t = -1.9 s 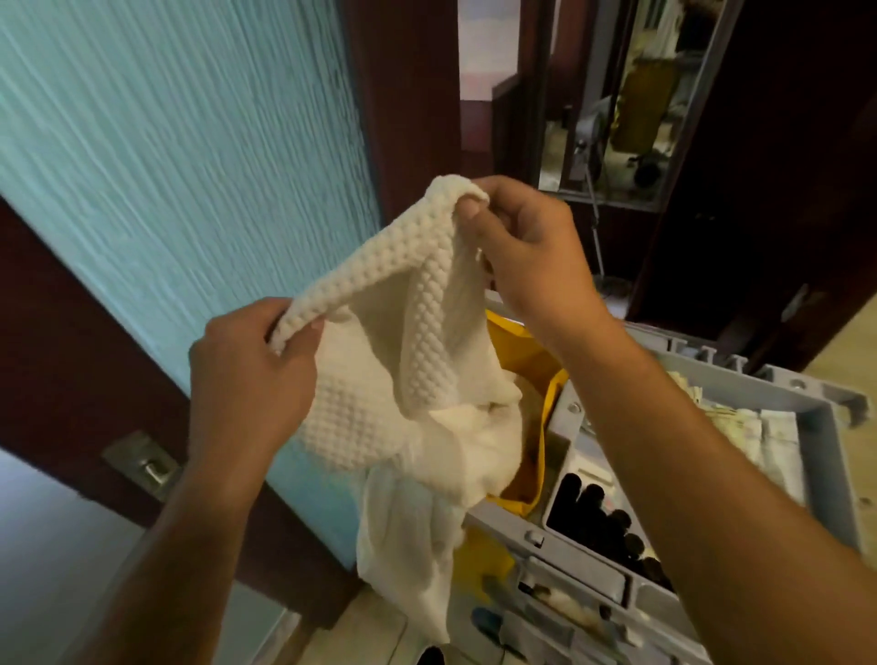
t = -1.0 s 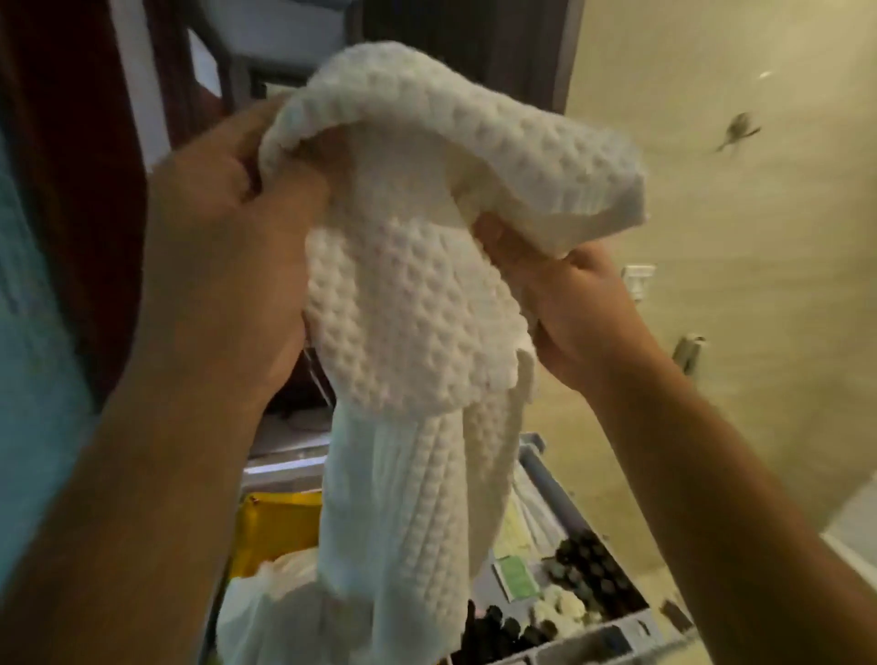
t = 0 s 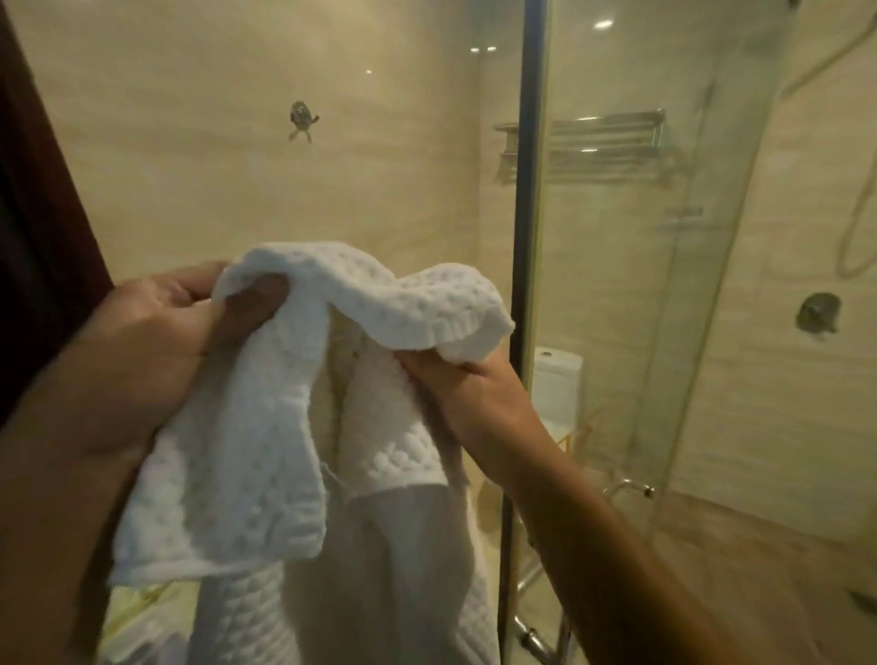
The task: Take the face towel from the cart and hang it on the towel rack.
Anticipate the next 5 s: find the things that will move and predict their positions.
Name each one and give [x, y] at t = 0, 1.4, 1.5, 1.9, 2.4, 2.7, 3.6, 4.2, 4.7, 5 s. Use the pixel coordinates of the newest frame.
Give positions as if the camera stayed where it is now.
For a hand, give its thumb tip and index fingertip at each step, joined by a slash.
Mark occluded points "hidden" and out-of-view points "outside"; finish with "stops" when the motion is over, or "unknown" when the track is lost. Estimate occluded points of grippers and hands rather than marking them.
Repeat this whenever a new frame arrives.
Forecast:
white waffle-textured face towel: [349, 480] [506, 442] [532, 449] [571, 428] [530, 379] [523, 340] [561, 309] [546, 265] [538, 251] [545, 247]
left hand: [286, 277]/[303, 285] [537, 369]/[525, 345] [545, 380]/[540, 345] [543, 322]/[546, 318] [484, 314]/[500, 311] [490, 280]/[487, 287] [520, 245]/[517, 254] [541, 219]/[542, 225] [547, 219]/[547, 218] [547, 215]/[554, 212]
right hand: [398, 341]/[403, 326] [614, 389]/[608, 397] [643, 397]/[637, 414] [657, 384]/[658, 398] [620, 324]/[625, 329] [610, 292]/[611, 308] [624, 269]/[621, 271] [578, 233]/[564, 232] [552, 218]/[557, 222] [552, 208]/[557, 213]

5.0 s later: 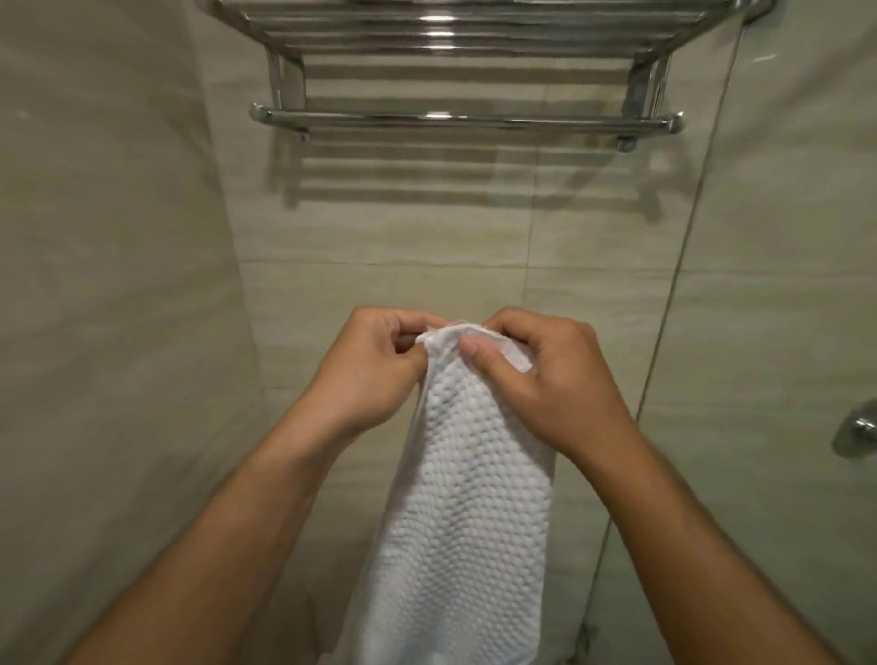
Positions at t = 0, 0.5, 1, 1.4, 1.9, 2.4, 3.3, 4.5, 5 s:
white waffle-textured face towel: [463, 521] [527, 468] [448, 426] [369, 399] [393, 376] [527, 326] [561, 257] [547, 272] [509, 258]
left hand: [438, 349]/[464, 339] [462, 319]/[486, 318] [390, 275]/[411, 259] [304, 249]/[322, 235] [320, 229]/[327, 227] [431, 178]/[440, 180] [495, 79]/[498, 82] [496, 140]/[464, 168] [510, 91]/[474, 107]
right hand: [466, 338]/[481, 351] [481, 324]/[500, 334] [496, 341]/[519, 355] [471, 298]/[500, 306] [503, 249]/[518, 219] [633, 181]/[646, 183] [655, 96]/[662, 79] [597, 97]/[606, 119] [650, 148]/[664, 151]

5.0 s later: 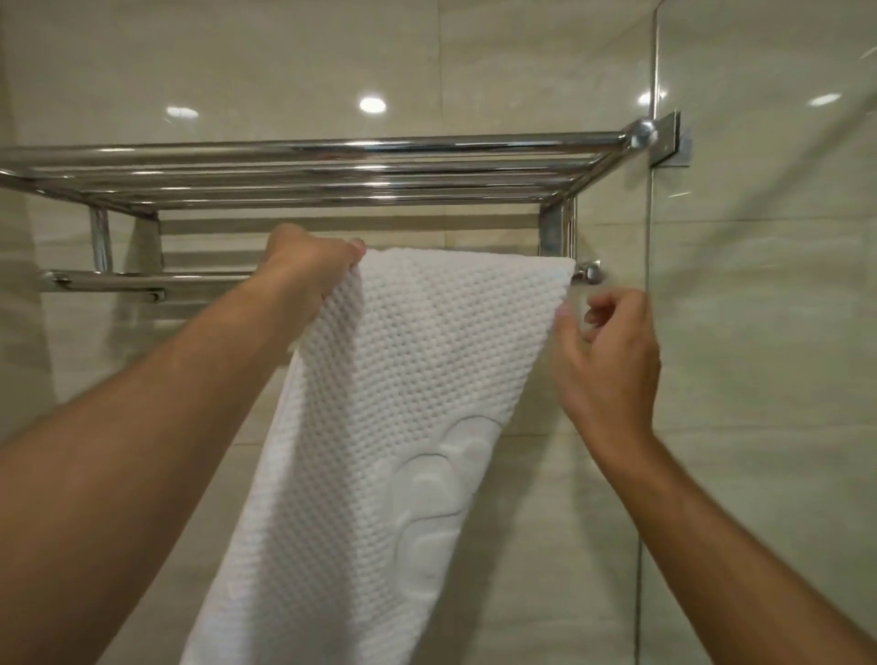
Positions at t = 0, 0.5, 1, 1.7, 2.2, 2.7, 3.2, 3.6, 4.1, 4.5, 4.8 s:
white waffle-textured face towel: [391, 459] [478, 460] [490, 464] [427, 462] [498, 464] [425, 470] [478, 439] [450, 476] [435, 445] [471, 458] [468, 460]
left hand: [376, 241]/[340, 258] [358, 241]/[327, 246] [369, 305]/[376, 324] [361, 243]/[323, 259] [363, 330]/[362, 348] [350, 259]/[329, 267] [356, 248]/[323, 270] [362, 253]/[337, 269] [362, 248]/[326, 255] [359, 249]/[314, 258] [352, 246]/[310, 259]
right hand: [564, 305]/[583, 306] [541, 236]/[557, 273] [536, 241]/[560, 252] [544, 290]/[554, 335] [539, 238]/[550, 262] [549, 275]/[563, 273] [537, 243]/[554, 261] [551, 245]/[569, 248] [545, 291]/[560, 330] [541, 245]/[570, 264] [546, 248]/[578, 264]

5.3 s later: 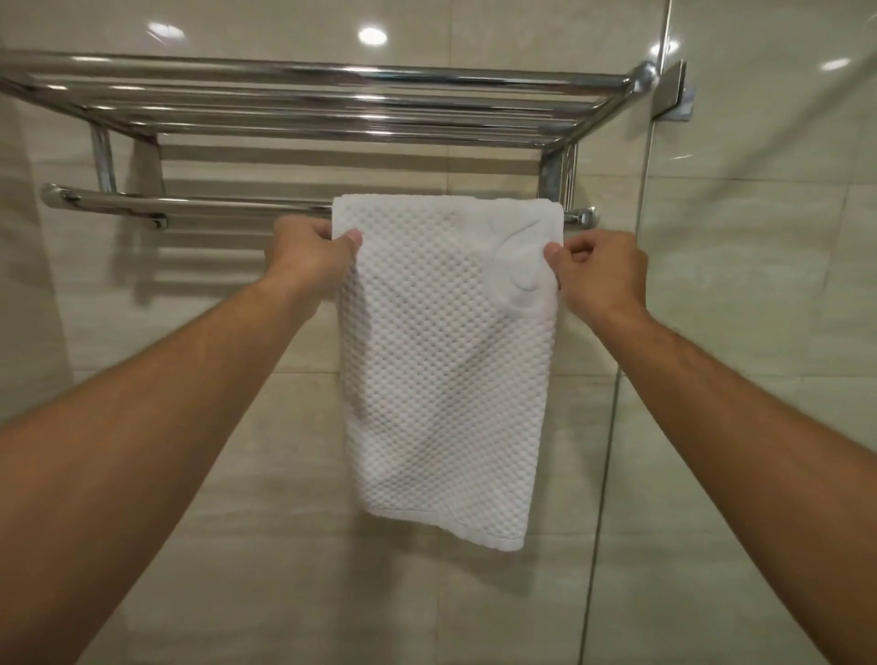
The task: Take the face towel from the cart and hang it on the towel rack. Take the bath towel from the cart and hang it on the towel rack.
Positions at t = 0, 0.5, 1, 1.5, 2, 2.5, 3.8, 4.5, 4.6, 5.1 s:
white waffle-textured face towel: [447, 363] [448, 374] [450, 363] [440, 370] [446, 351] [450, 350] [455, 347] hidden hidden hidden
left hand: [357, 231]/[353, 237] [351, 184]/[335, 196] [348, 212]/[329, 187] [385, 193]/[371, 200] [377, 200]/[368, 201] [377, 228]/[376, 191] [330, 564]/[331, 568] outside outside unknown
right hand: [548, 243]/[552, 256] [555, 195]/[561, 213] [557, 212]/[567, 191] [531, 207]/[529, 214] [532, 217]/[530, 209] [536, 244]/[521, 205] [499, 596]/[495, 602] outside outside unknown

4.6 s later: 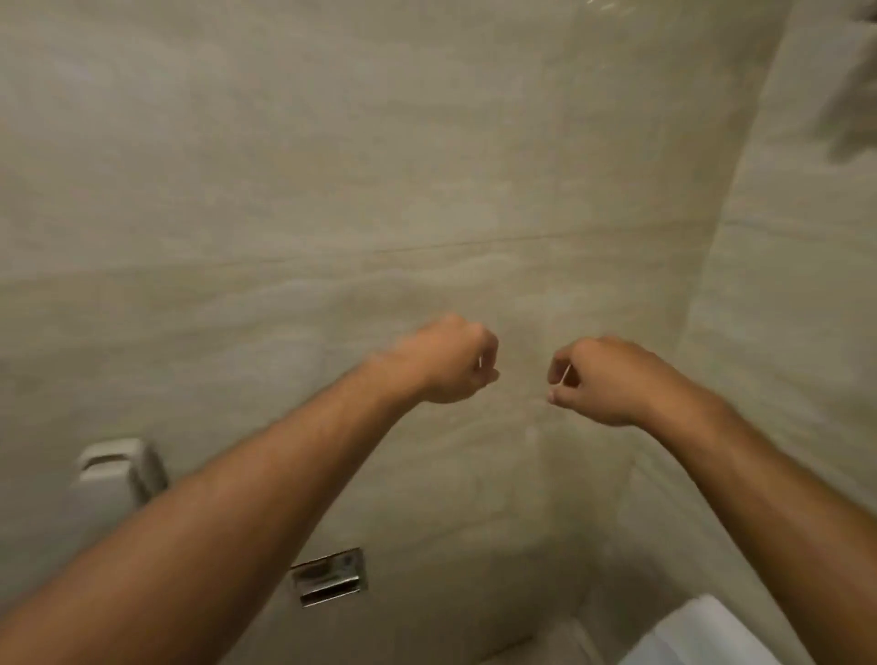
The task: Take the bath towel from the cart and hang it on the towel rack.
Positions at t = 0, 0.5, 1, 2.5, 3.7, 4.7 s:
left hand: [499, 370]/[490, 367] outside unknown
right hand: [539, 397]/[549, 388] outside unknown

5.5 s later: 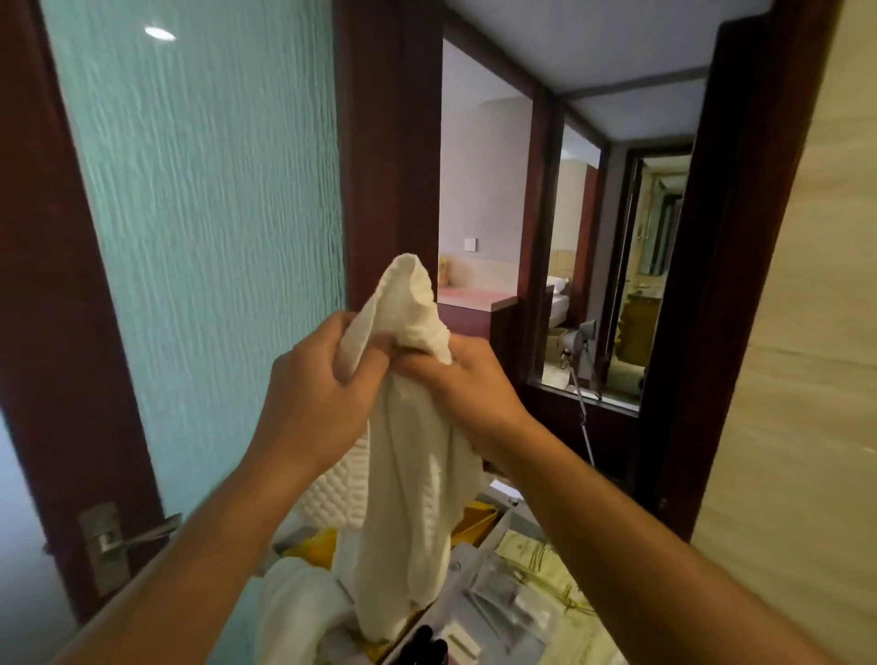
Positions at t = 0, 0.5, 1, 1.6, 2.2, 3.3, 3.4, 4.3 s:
white waffle-textured bath towel: [400, 459] [349, 417] [241, 284] [603, 531] hidden hidden hidden hidden
left hand: [387, 331]/[380, 337] [331, 234]/[328, 254] outside [615, 269]/[635, 314] unknown
right hand: [393, 355]/[389, 354] [356, 217]/[347, 223] outside [654, 252]/[602, 293] unknown

